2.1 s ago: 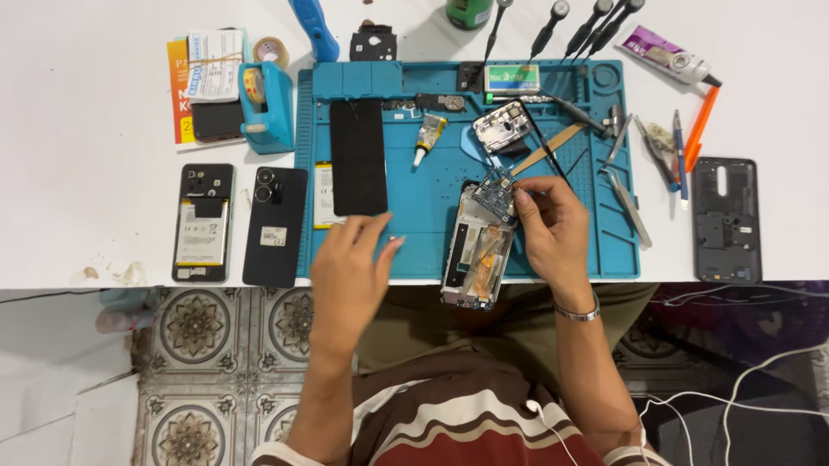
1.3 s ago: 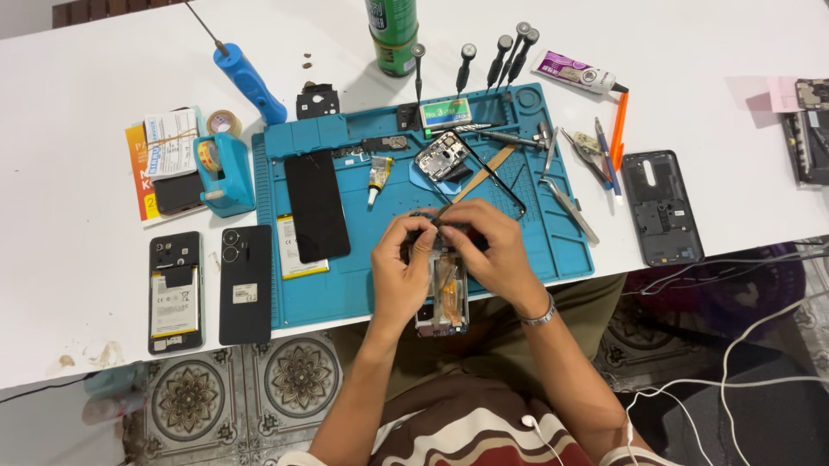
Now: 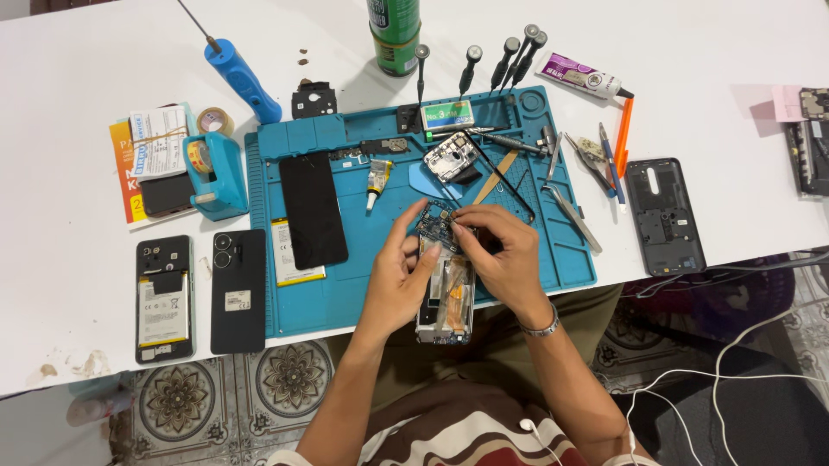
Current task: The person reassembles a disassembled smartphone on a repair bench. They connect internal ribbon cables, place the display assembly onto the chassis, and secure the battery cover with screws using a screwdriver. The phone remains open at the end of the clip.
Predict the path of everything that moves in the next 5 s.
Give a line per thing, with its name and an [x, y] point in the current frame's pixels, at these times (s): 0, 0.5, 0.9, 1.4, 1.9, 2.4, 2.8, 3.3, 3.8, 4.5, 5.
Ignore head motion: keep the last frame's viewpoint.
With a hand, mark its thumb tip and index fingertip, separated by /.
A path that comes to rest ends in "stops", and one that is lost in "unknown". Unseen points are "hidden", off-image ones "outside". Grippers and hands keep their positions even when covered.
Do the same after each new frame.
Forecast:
left hand: [437, 252]/[424, 205] [436, 247]/[425, 219] [439, 252]/[434, 245] [441, 259]/[439, 252] [441, 259]/[442, 250] [442, 258]/[444, 245] [442, 254]/[442, 241] stops
right hand: [458, 228]/[458, 220] [481, 221]/[481, 221] [490, 215]/[491, 199] [484, 216]/[485, 205] [490, 214]/[489, 209] [481, 224]/[482, 210] [471, 232]/[472, 228] [466, 233]/[467, 230] [461, 233]/[461, 224] stops

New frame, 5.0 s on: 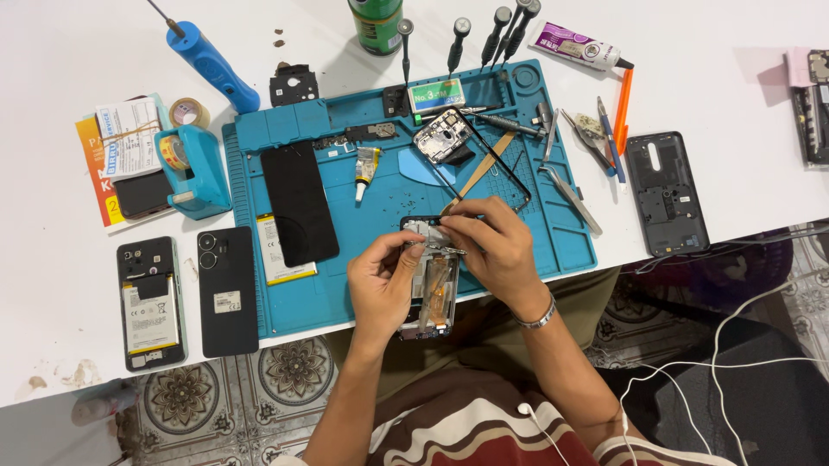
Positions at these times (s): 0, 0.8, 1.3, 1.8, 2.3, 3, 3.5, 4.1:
left hand: [421, 247]/[421, 236] [428, 249]/[425, 238] [409, 242]/[402, 231] [392, 243]/[392, 235] [399, 245]/[405, 242] [397, 239]/[402, 234] [385, 236]/[395, 229] [384, 237]/[393, 231]
right hand: [443, 229]/[447, 217] [457, 231]/[453, 218] [462, 230]/[450, 217] [460, 240]/[453, 224] [446, 230]/[444, 215] [450, 240]/[443, 225] [462, 236]/[449, 224] [442, 252]/[447, 236]

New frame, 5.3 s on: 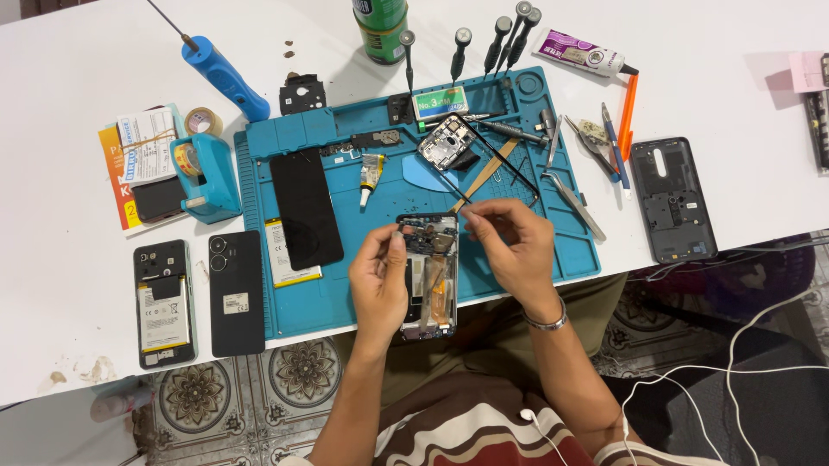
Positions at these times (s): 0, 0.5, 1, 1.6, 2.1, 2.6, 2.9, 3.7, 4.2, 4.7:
left hand: [400, 240]/[407, 229] [419, 250]/[428, 242] [384, 244]/[394, 234] [401, 243]/[410, 234] [404, 247]/[414, 236] [405, 247]/[412, 237] [405, 247]/[411, 236] stops
right hand: [472, 218]/[470, 211] [461, 226]/[463, 219] [446, 204]/[438, 184] [449, 188]/[444, 197] [450, 223]/[446, 220] [446, 224]/[442, 221] [440, 226]/[441, 218] [446, 235]/[438, 217] [441, 231]/[436, 219] [440, 223]/[438, 215]

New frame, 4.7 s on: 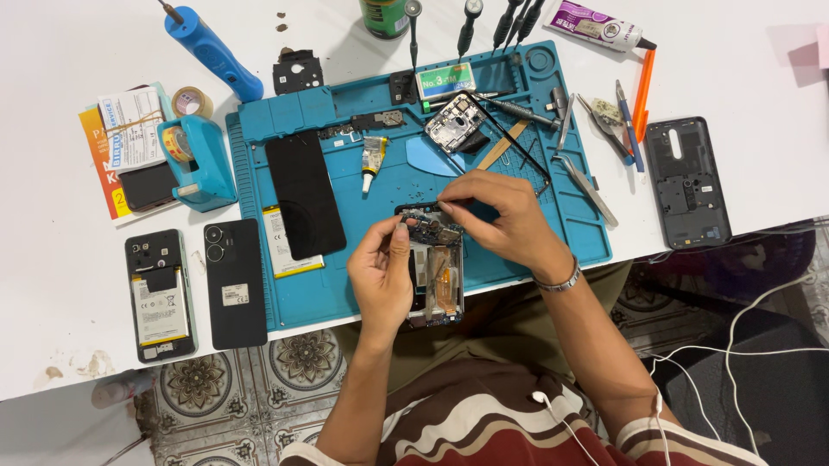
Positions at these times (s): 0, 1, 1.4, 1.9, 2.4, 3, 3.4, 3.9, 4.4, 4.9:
left hand: [404, 232]/[409, 219] [396, 233]/[410, 223] [413, 246]/[422, 238] [414, 238]/[422, 229] [418, 235]/[426, 226] [414, 235]/[419, 222] [414, 235]/[420, 221] [416, 234]/[422, 220] [420, 237]/[425, 223] [423, 239]/[428, 226]
right hand: [448, 208]/[445, 200] [453, 218]/[447, 203] [456, 239]/[438, 218] [447, 228]/[441, 211] [451, 233]/[448, 212] [474, 194]/[473, 179] [469, 209]/[473, 197] [460, 222]/[460, 210] [459, 224]/[450, 206] [464, 222]/[463, 203]

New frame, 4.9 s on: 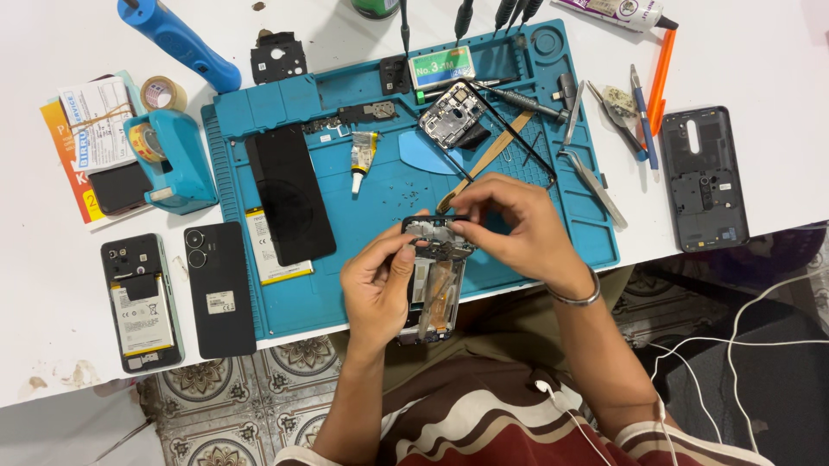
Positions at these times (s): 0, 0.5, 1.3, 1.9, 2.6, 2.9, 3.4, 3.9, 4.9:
open smartphone chassis with circuit board: [431, 280] [432, 280] [426, 277] [424, 276] [424, 272] [429, 267] [435, 269] [436, 261] [413, 241]
left hand: [413, 249]/[419, 234] [414, 248]/[421, 233] [399, 237]/[396, 214] [400, 232]/[395, 198] [401, 231]/[391, 200] [405, 239]/[383, 197] [388, 229]/[401, 218] [411, 233]/[405, 216] [380, 229]/[373, 229]
right hand: [457, 229]/[456, 209] [460, 232]/[454, 219] [447, 242]/[444, 208] [453, 249]/[435, 205] [447, 244]/[436, 200] [452, 225]/[442, 202] [437, 237]/[431, 202] [433, 217]/[428, 195] [414, 282]/[407, 218]

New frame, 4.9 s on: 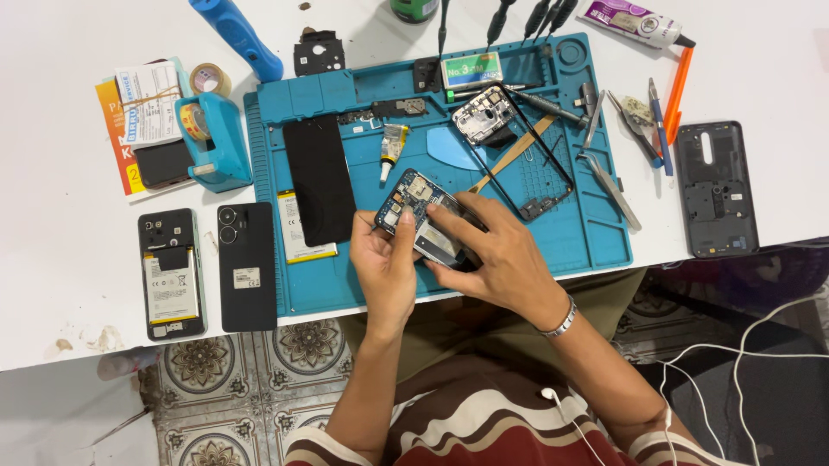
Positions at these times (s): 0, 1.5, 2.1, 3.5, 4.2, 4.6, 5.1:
open smartphone chassis with circuit board: [435, 229] [461, 258] [464, 257] [463, 241] [437, 249] [442, 243] [445, 242]
left hand: [405, 216]/[398, 217] [433, 245]/[428, 227] [440, 252]/[447, 237] [447, 258]/[415, 192] [428, 283]/[395, 222] [431, 280]/[395, 210] [446, 277]/[425, 258]
right hand: [434, 269]/[433, 205] [488, 293]/[454, 243] [488, 285]/[473, 247] [480, 284]/[472, 212] [455, 282]/[446, 210] [474, 258]/[491, 224] [472, 273]/[486, 256]

